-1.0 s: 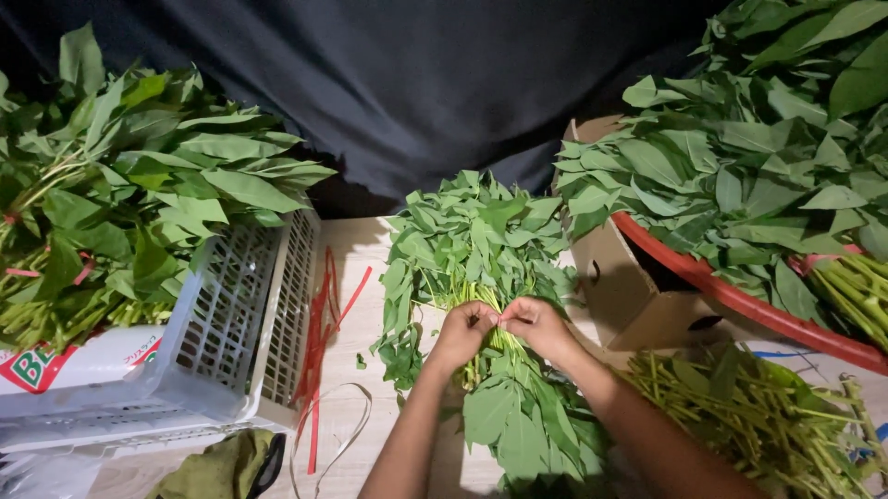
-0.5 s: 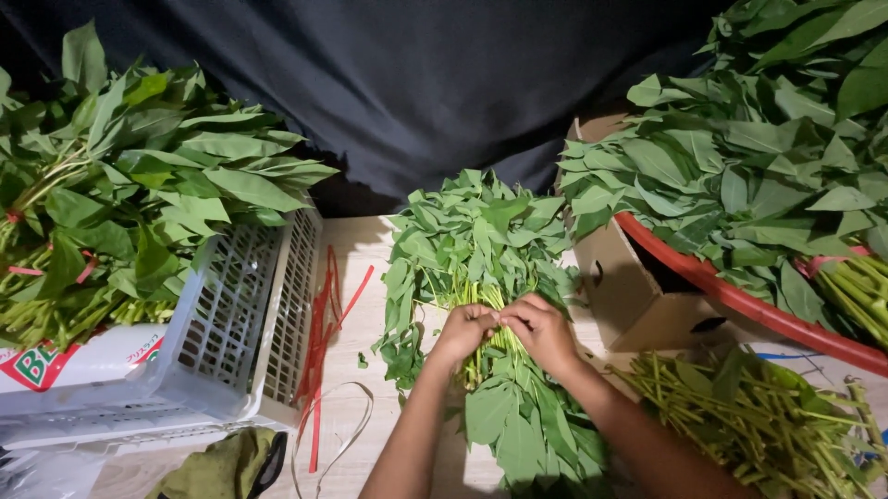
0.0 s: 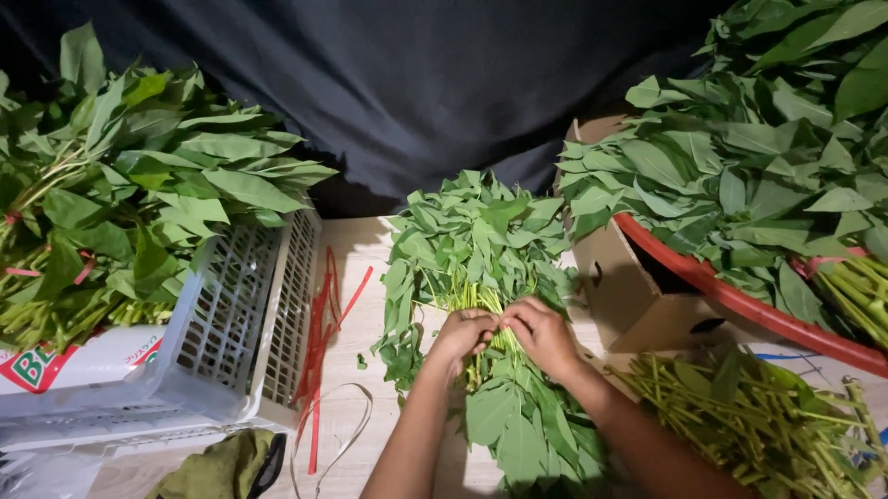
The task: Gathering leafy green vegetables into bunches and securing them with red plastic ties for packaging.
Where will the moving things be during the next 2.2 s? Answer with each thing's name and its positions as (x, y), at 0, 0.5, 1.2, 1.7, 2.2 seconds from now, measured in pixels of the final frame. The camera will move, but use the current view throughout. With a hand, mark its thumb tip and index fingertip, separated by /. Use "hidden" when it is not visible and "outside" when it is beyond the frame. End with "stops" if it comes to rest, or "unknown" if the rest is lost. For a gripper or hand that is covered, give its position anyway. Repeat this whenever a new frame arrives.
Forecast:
small bunch of leafy greens: (527, 413) (528, 414) (523, 409) (524, 414) (508, 367)
left hand: (496, 322)/(498, 324) (498, 336)/(498, 337) (483, 344)/(476, 346) (462, 357)/(463, 337) (449, 344)/(459, 336)
right hand: (508, 319)/(506, 318) (527, 310)/(525, 311) (556, 295)/(547, 292) (502, 361)/(513, 358) (489, 314)/(486, 305)

